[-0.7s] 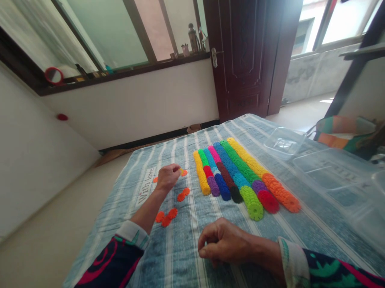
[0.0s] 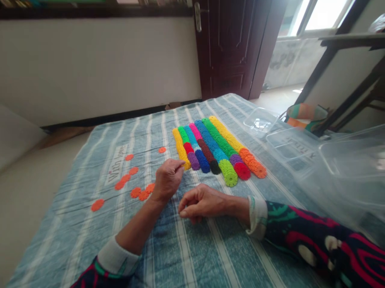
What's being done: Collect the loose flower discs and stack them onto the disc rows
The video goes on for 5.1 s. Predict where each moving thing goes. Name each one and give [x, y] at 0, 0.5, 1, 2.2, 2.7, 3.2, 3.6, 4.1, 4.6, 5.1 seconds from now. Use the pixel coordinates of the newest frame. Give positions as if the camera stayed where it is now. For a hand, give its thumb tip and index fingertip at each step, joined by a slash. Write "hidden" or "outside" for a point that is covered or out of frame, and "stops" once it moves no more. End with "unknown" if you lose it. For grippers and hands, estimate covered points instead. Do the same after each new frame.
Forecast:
left hand: [181, 166]/[185, 164] [186, 162]/[188, 159] [187, 161]/[188, 158] [184, 166]/[187, 163] [185, 168]/[185, 163] [184, 168]/[184, 162] [183, 170]/[184, 163] [151, 168]/[156, 169] [163, 173]/[163, 173] [160, 167]/[159, 170]
right hand: [179, 218]/[178, 217] [182, 213]/[185, 213] [183, 213]/[185, 214] [181, 218]/[182, 217] [180, 219]/[181, 219] [180, 221]/[180, 221] [180, 222]/[180, 222] [181, 224]/[180, 226] stops

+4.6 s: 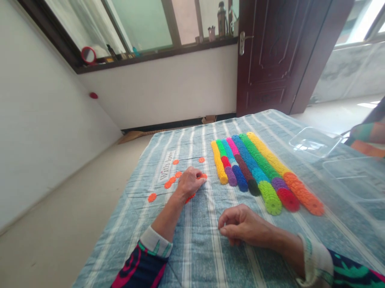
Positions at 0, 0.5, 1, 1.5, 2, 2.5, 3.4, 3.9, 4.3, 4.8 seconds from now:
orange flower disc: [204, 177] [203, 174] [220, 188] [221, 191] [220, 192] [222, 186] [224, 182] stops
orange flower disc: [198, 180] [198, 180] [198, 180] [198, 180] [198, 180] [198, 180] [198, 180] [198, 180] [199, 183] [220, 184]
left hand: [203, 179]/[202, 179] [202, 173]/[201, 175] [220, 187]/[218, 190] [220, 190]/[220, 193] [218, 192]/[220, 194] [221, 185]/[222, 188] [217, 178]/[220, 177] unknown

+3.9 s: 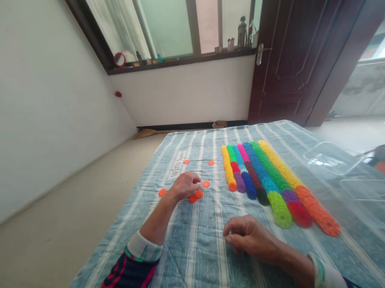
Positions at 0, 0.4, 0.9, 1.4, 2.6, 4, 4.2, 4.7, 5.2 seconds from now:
orange flower disc: [206, 184] [207, 184] [229, 187] [233, 184] [233, 186] hidden hidden hidden hidden
orange flower disc: [199, 194] [199, 194] [199, 194] [199, 194] [201, 193] [234, 185] stops

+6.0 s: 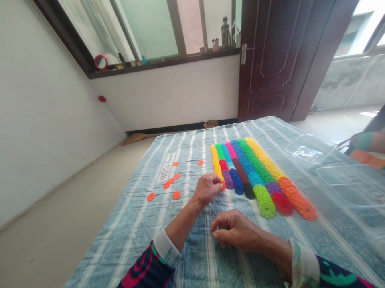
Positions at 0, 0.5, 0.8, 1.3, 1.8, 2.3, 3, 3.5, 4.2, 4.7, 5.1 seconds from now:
orange flower disc: [177, 195] [177, 195] [177, 195] [176, 197] [178, 200] [212, 191] [221, 186] stops
orange flower disc: [167, 186] [167, 186] [167, 186] [167, 186] [167, 186] [167, 186] [167, 186] [167, 186] [165, 188] [165, 192] [204, 189]
left hand: [220, 185]/[222, 187] [219, 187]/[219, 186] [210, 185]/[211, 186] [175, 199]/[175, 198] [176, 200]/[177, 198] [213, 192]/[212, 192] [219, 187]/[217, 188] [215, 186]/[214, 187] [168, 188]/[167, 190] [166, 190]/[166, 192] [203, 189]/[206, 190]

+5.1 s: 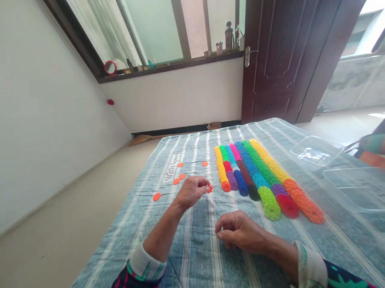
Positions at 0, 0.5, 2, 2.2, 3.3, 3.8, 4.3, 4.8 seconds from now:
orange flower disc: [209, 189] [228, 186] hidden hidden [226, 189] [226, 189] hidden hidden
orange flower disc: [157, 197] [157, 197] [157, 197] [157, 197] [157, 200] [219, 194] [227, 187] [226, 187]
left hand: [208, 189]/[211, 190] [225, 187]/[230, 187] [228, 189]/[231, 187] [228, 189]/[231, 187] [159, 199]/[158, 201] [217, 194]/[219, 196] [223, 188]/[227, 188] [225, 190]/[226, 188]

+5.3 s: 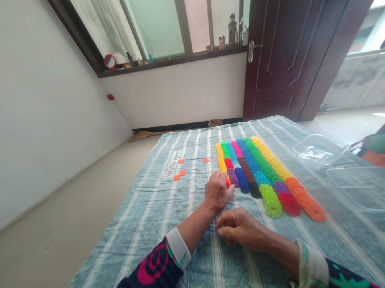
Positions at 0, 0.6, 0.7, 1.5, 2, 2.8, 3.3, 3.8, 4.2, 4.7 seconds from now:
orange flower disc: [177, 178] [177, 178] [177, 178] [176, 179] [177, 179] [228, 186] stops
orange flower disc: [183, 173] [183, 173] [183, 173] [183, 173] [183, 173] [183, 173] [183, 173] [183, 173] [183, 172] [212, 179]
left hand: [231, 185]/[228, 179] [230, 183]/[228, 175] [231, 183]/[228, 175] [176, 180]/[177, 181] [177, 182]/[175, 181] [226, 187]/[226, 189] [221, 183]/[223, 183] [182, 172]/[184, 172] [184, 174]/[183, 174] [211, 178]/[211, 178]

